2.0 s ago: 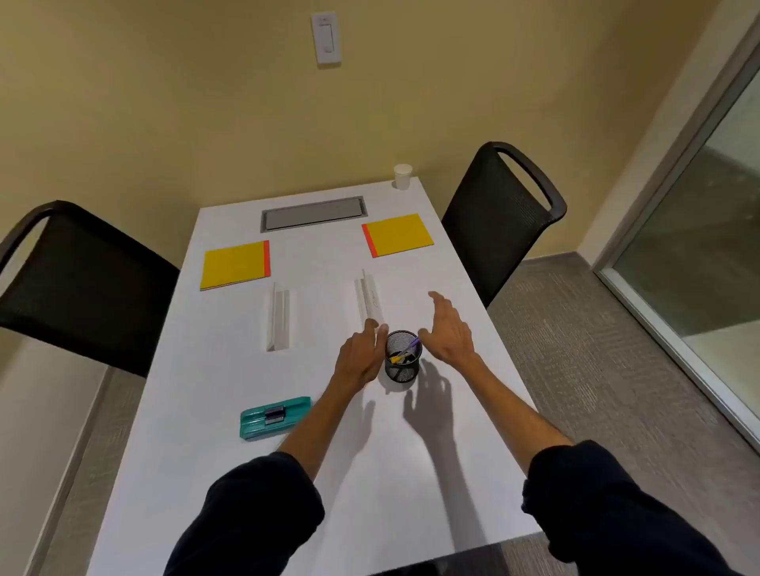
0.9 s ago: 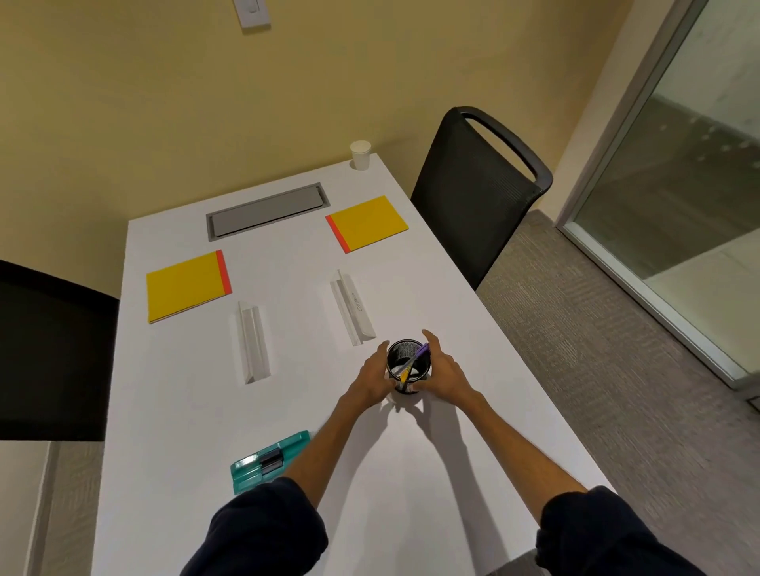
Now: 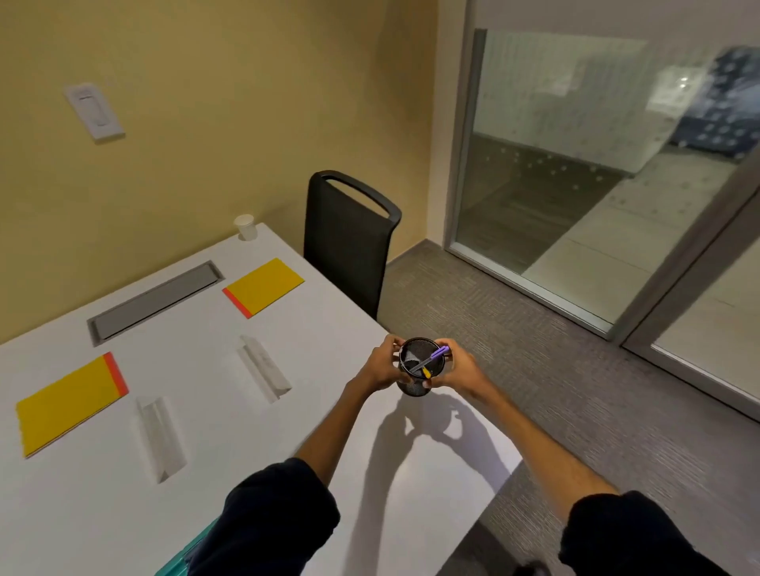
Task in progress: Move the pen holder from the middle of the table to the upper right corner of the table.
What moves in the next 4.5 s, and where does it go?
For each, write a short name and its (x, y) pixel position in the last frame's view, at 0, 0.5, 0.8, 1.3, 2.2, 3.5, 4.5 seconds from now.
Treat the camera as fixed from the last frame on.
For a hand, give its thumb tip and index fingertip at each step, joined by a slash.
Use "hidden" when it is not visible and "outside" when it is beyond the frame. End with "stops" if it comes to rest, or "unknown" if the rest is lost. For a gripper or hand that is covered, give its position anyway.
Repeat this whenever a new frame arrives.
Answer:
black mesh pen holder with pens: (419, 366) (551, 343) (612, 333) (605, 281) (495, 204) (329, 153) (203, 199)
left hand: (408, 385)/(399, 350) (552, 358)/(533, 325) (617, 346)/(592, 315) (612, 287)/(591, 266) (502, 204)/(485, 196) (335, 148)/(314, 146) (219, 191)/(192, 194)
right hand: (429, 392)/(437, 351) (566, 365)/(571, 323) (635, 353)/(631, 317) (622, 293)/(620, 267) (512, 204)/(500, 190) (341, 147)/(325, 141) (219, 189)/(191, 185)

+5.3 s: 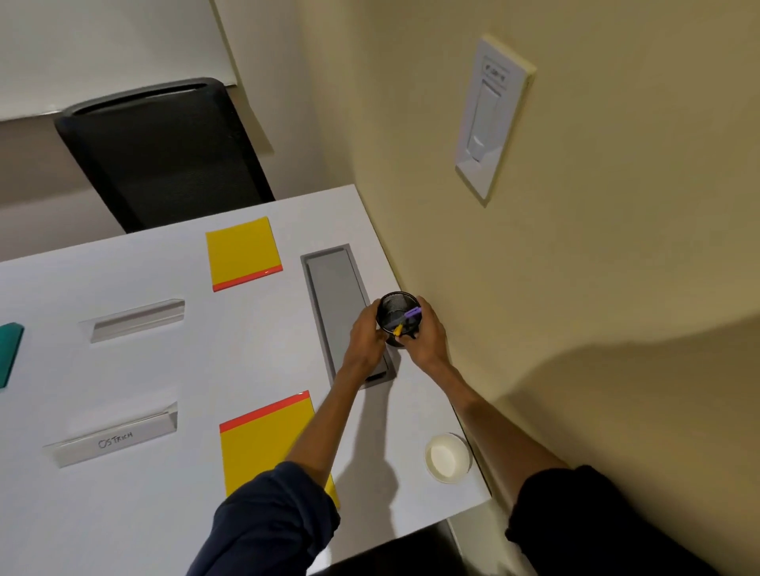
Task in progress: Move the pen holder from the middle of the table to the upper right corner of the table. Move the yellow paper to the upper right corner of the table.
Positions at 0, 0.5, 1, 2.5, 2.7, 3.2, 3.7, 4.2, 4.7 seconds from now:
yellow paper pad with red strip: (275, 451) (275, 451) (275, 451) (272, 474) (272, 477) (272, 465) (268, 446) (308, 428) (346, 416)
left hand: (383, 330)/(384, 302) (377, 311)/(376, 292) (360, 360)/(350, 328) (234, 492)/(208, 485) (231, 503)/(215, 498) (234, 477)/(212, 472) (242, 429)/(230, 413) (246, 433)/(239, 429) (297, 398)/(286, 393)
right hand: (400, 340)/(418, 301) (389, 325)/(409, 293) (387, 346)/(412, 321) (287, 469)/(308, 434) (288, 470)/(309, 436) (294, 469)/(319, 427) (263, 417)/(281, 363) (325, 396)/(347, 350) (369, 400)/(370, 351)

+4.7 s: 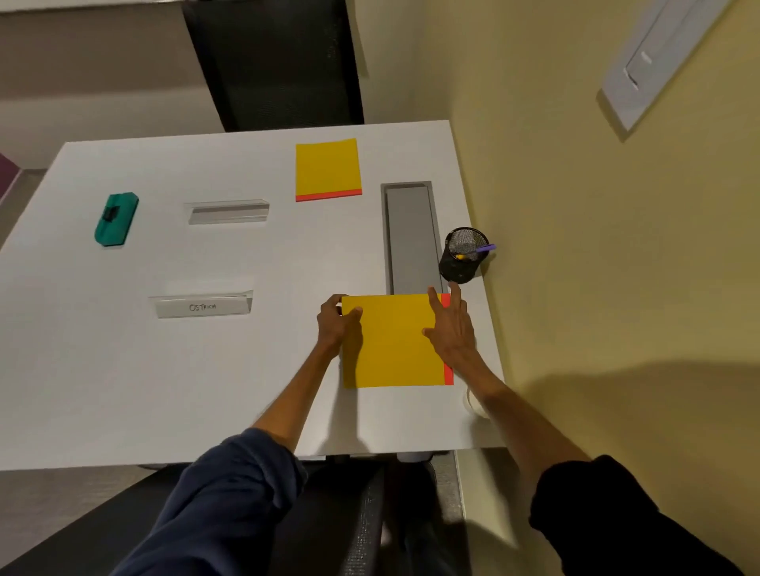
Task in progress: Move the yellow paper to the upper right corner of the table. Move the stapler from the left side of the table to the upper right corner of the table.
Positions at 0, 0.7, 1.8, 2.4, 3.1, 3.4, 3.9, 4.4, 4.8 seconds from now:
yellow paper pad with red strip: (397, 340) (411, 329) (444, 327) (446, 326) (437, 327) stops
left hand: (359, 310)/(350, 304) (411, 344)/(375, 295) (437, 357)/(403, 305) (420, 342)/(400, 304) (258, 333)/(240, 318) (86, 388)/(65, 370) outside outside outside
right hand: (423, 330)/(434, 286) (420, 333)/(434, 302) (449, 334)/(469, 302) (447, 321)/(462, 297) (295, 311)/(308, 288) (148, 352)/(168, 313) outside outside outside

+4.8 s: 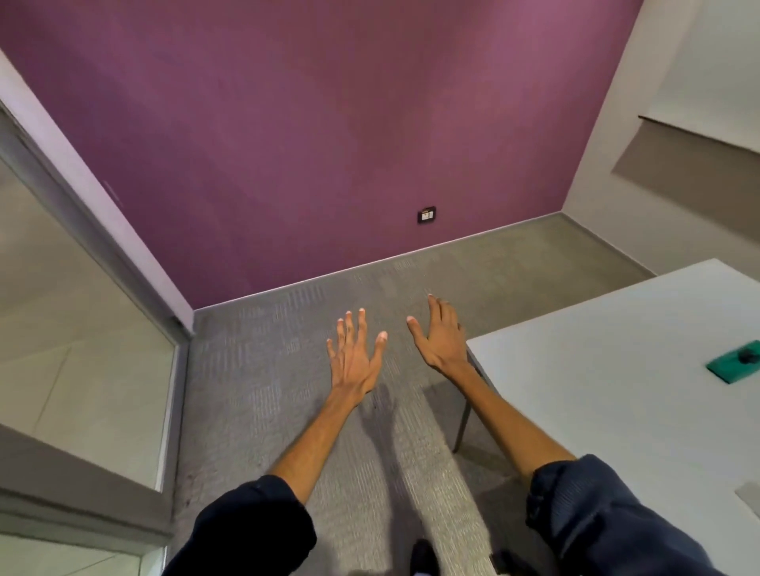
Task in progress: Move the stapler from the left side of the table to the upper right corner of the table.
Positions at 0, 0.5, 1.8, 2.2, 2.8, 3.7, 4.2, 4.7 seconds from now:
left hand: (381, 336)/(359, 311) (369, 269)/(350, 256) (482, 168)/(475, 157) (546, 170)/(544, 160) (640, 179)/(649, 169) (735, 243)/(754, 249) outside (753, 335)/outside
right hand: (412, 318)/(433, 297) (394, 261)/(409, 250) (495, 166)/(506, 167) (560, 172)/(574, 178) (662, 192)/(682, 203) (750, 272)/outside (756, 320)/outside (724, 337)/outside

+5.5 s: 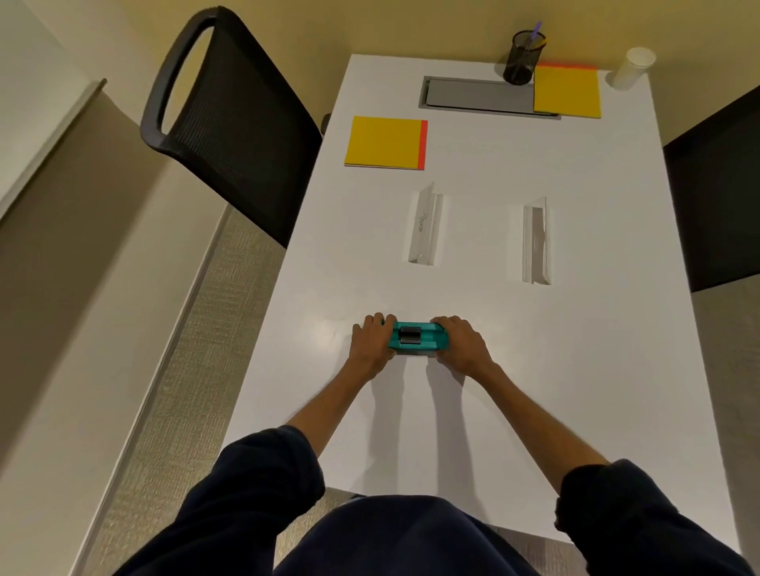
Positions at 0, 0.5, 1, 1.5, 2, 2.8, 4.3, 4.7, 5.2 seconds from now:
teal stapler: (416, 336) (386, 343) (298, 374) (124, 433) outside outside (147, 46) (204, 1) (289, 13)
left hand: (394, 348)/(391, 321) (367, 366)/(356, 335) (281, 410)/(262, 378) (97, 485)/(67, 451) outside outside (122, 47)/(124, 25) outside (262, 6)/outside
right hand: (434, 351)/(434, 324) (410, 357)/(404, 324) (326, 387)/(312, 351) (147, 445)/(129, 409) outside outside (147, 50)/(156, 31) (204, 5)/outside (282, 18)/(299, 6)

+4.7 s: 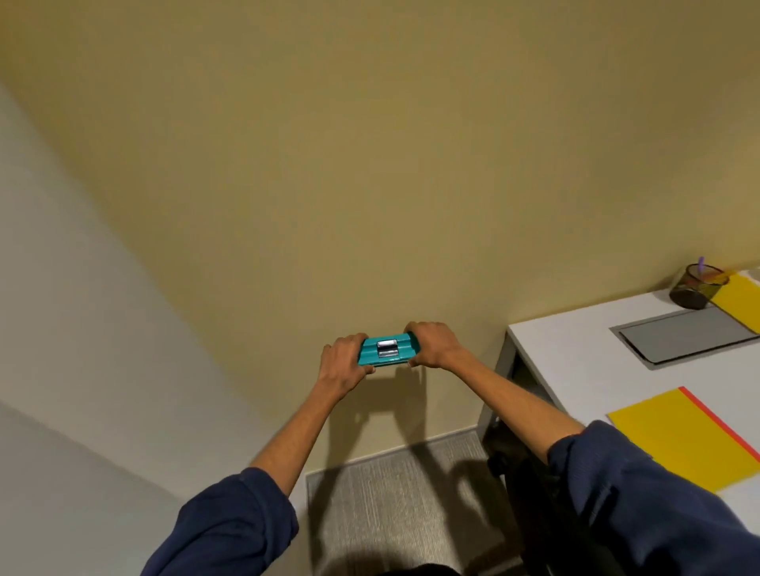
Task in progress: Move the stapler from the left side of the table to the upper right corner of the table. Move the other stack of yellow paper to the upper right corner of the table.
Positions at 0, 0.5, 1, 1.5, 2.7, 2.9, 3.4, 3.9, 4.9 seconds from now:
teal stapler: (388, 349) (494, 320) (564, 303) (610, 307) (661, 278) (658, 284) (650, 285) stops
left hand: (376, 367)/(369, 341) (477, 336)/(474, 317) (541, 321)/(545, 303) (582, 317)/(597, 302) (601, 320)/(606, 300) (595, 330)/(598, 309) (594, 337)/(597, 313) (593, 335)/(597, 312) (649, 358)/(656, 355)
right hand: (410, 362)/(411, 333) (511, 344)/(515, 322) (579, 329)/(589, 310) (614, 341)/(633, 327) (634, 289)/(655, 311) (630, 291)/(653, 315) (620, 291)/(651, 313) (622, 291)/(646, 313) (741, 398)/(739, 422)

